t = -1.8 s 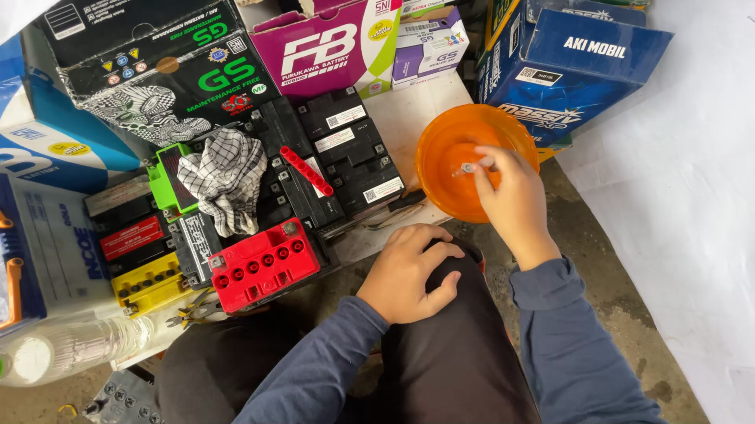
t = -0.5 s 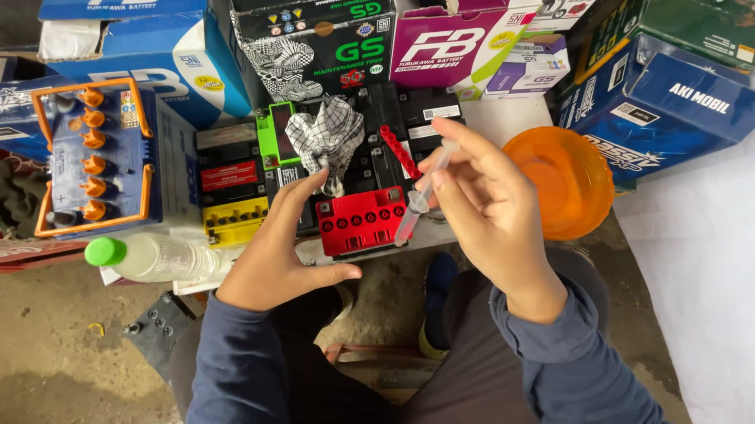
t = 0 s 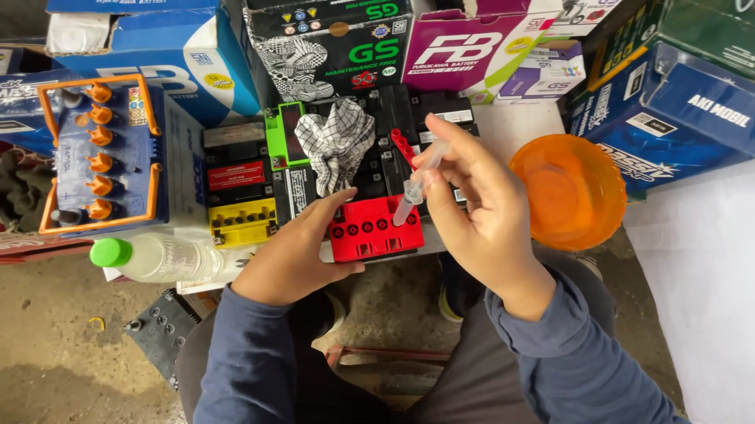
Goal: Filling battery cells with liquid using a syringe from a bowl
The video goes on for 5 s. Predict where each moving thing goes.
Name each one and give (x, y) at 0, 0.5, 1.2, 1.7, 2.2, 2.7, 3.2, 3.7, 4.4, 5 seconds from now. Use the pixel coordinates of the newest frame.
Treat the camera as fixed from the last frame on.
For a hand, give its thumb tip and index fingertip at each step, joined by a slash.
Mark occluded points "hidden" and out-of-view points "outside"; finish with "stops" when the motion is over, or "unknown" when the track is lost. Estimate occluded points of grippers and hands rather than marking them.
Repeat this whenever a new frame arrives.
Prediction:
clear plastic syringe: (418, 185) (410, 192) (418, 192) (442, 193) (450, 202) (453, 201) (457, 196) stops
left hand: (360, 271)/(354, 191) (358, 270)/(353, 194) (354, 270)/(348, 208) (358, 266)/(357, 192) (360, 265)/(360, 201) (360, 265)/(366, 195) (372, 266)/(370, 188) (372, 266)/(368, 192) (373, 264)/(364, 193) (376, 263)/(364, 185)
right hand: (431, 175)/(430, 125) (426, 186)/(423, 141) (413, 205)/(421, 147) (435, 204)/(414, 196) (440, 214)/(428, 201) (436, 215)/(501, 151) (442, 212)/(512, 151) (440, 214)/(503, 154) (442, 211)/(507, 157) (444, 208)/(504, 152)

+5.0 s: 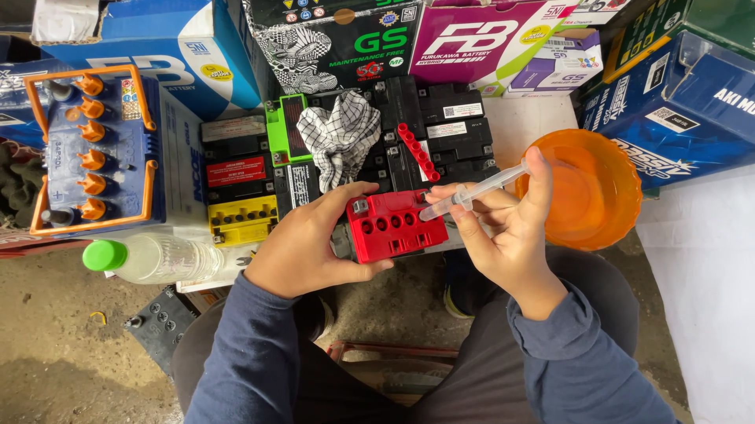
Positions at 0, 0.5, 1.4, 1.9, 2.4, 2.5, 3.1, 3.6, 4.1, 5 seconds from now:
right hand: (458, 210)/(526, 152) (458, 209)/(521, 151) (457, 211)/(516, 153) (458, 211)/(513, 155) (458, 211)/(510, 157) (460, 211)/(509, 158) (460, 211)/(505, 163) (459, 212)/(504, 164) (458, 212)/(501, 166) (458, 214)/(494, 172)

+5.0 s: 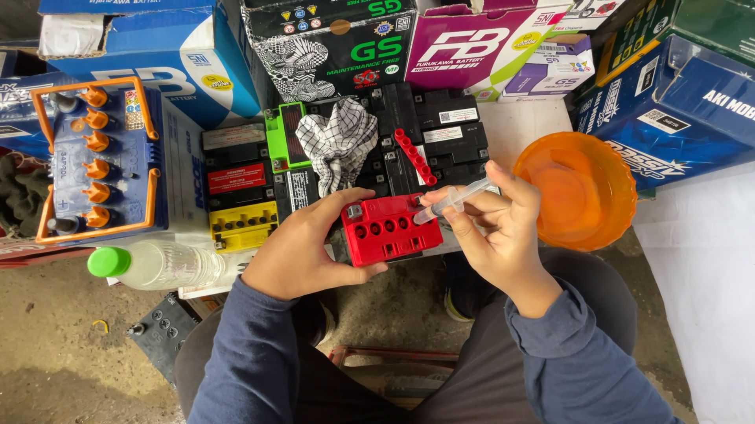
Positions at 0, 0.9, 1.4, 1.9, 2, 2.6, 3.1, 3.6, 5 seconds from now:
clear plastic syringe: (451, 200) (449, 202) (447, 203) (446, 204) (446, 203) (444, 205) (442, 206) (441, 206) (437, 209)
right hand: (453, 216)/(486, 174) (451, 215)/(481, 175) (452, 216)/(479, 178) (452, 217)/(476, 180) (453, 217)/(476, 180) (452, 217)/(473, 181) (450, 217)/(469, 182) (450, 217)/(467, 185) (448, 217)/(460, 189)

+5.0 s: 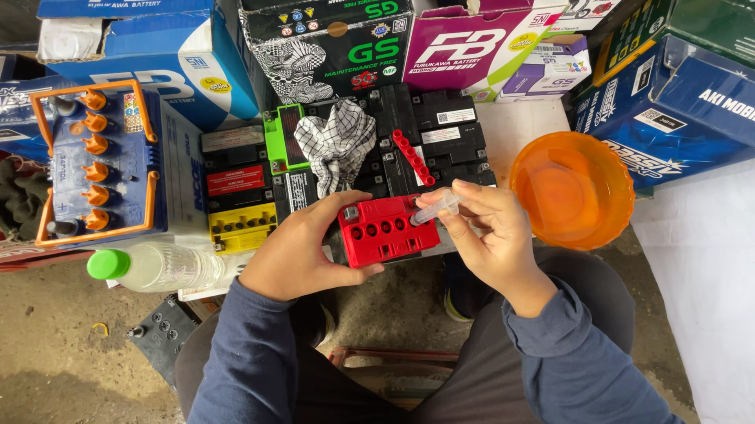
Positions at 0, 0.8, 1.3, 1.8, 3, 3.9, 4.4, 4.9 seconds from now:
clear plastic syringe: (434, 210) (434, 209) (433, 210) (432, 211) (416, 215) stops
left hand: (378, 272)/(368, 197) (377, 272)/(367, 197) (377, 272)/(367, 197) (370, 275)/(365, 199) (370, 285)/(367, 197) (367, 218)/(379, 195) (408, 224)/(402, 206) (412, 232)/(405, 197)
right hand: (446, 217)/(457, 189) (446, 217)/(457, 192) (445, 217)/(451, 195) (435, 218)/(443, 191) (410, 222)/(406, 194) (413, 223)/(406, 201) (409, 224)/(410, 208) (422, 214)/(420, 206)

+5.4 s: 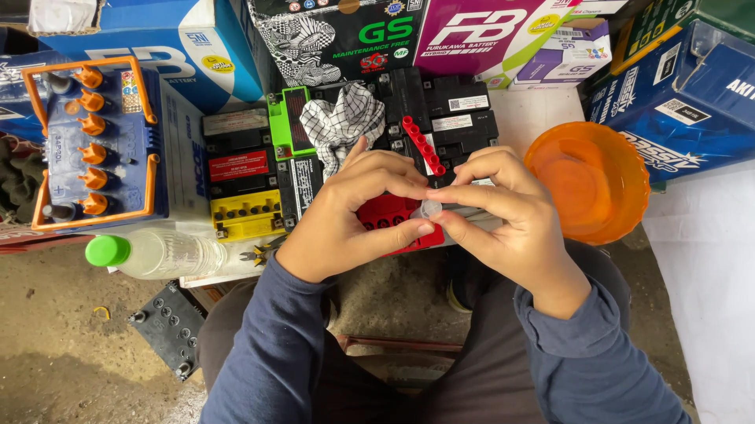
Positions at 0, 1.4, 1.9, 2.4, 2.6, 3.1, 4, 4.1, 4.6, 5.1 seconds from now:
right hand: (438, 213)/(437, 194) (439, 209)/(435, 197) (440, 209)/(438, 195) (443, 207)/(439, 192) (444, 207)/(439, 192) (449, 206)/(444, 193) (452, 202)/(446, 189) (450, 203)/(448, 187) (452, 201)/(449, 186) (435, 232)/(435, 171)

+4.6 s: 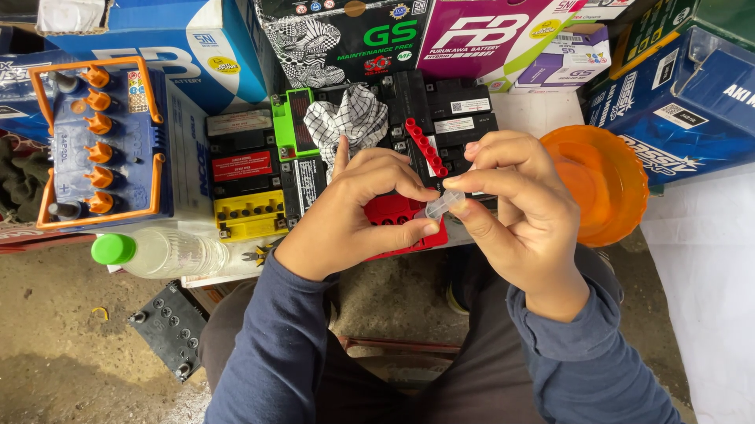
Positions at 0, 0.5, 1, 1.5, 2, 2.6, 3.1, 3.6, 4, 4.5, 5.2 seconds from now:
clear plastic syringe: (441, 205) (441, 206) (445, 206) (470, 192) (465, 166) (459, 170) (433, 181) (432, 189) (429, 201) (463, 189) (455, 197)
left hand: (433, 234)/(429, 208) (426, 232)/(430, 195) (399, 237)/(414, 193) (394, 242)/(407, 190) (390, 248)/(398, 186) (377, 205)/(395, 186) (375, 191)/(391, 177) (376, 190)/(392, 178) (389, 196)/(397, 177) (396, 192)/(405, 176) (369, 176)/(396, 170)
right hand: (457, 201)/(454, 186) (440, 232)/(439, 171) (436, 223)/(423, 195) (460, 211)/(451, 174) (466, 177)/(462, 136) (456, 188)/(439, 151) (424, 206)/(410, 169) (423, 209)/(406, 181) (420, 218)/(410, 209) (448, 210)/(443, 189) (447, 217)/(441, 180)

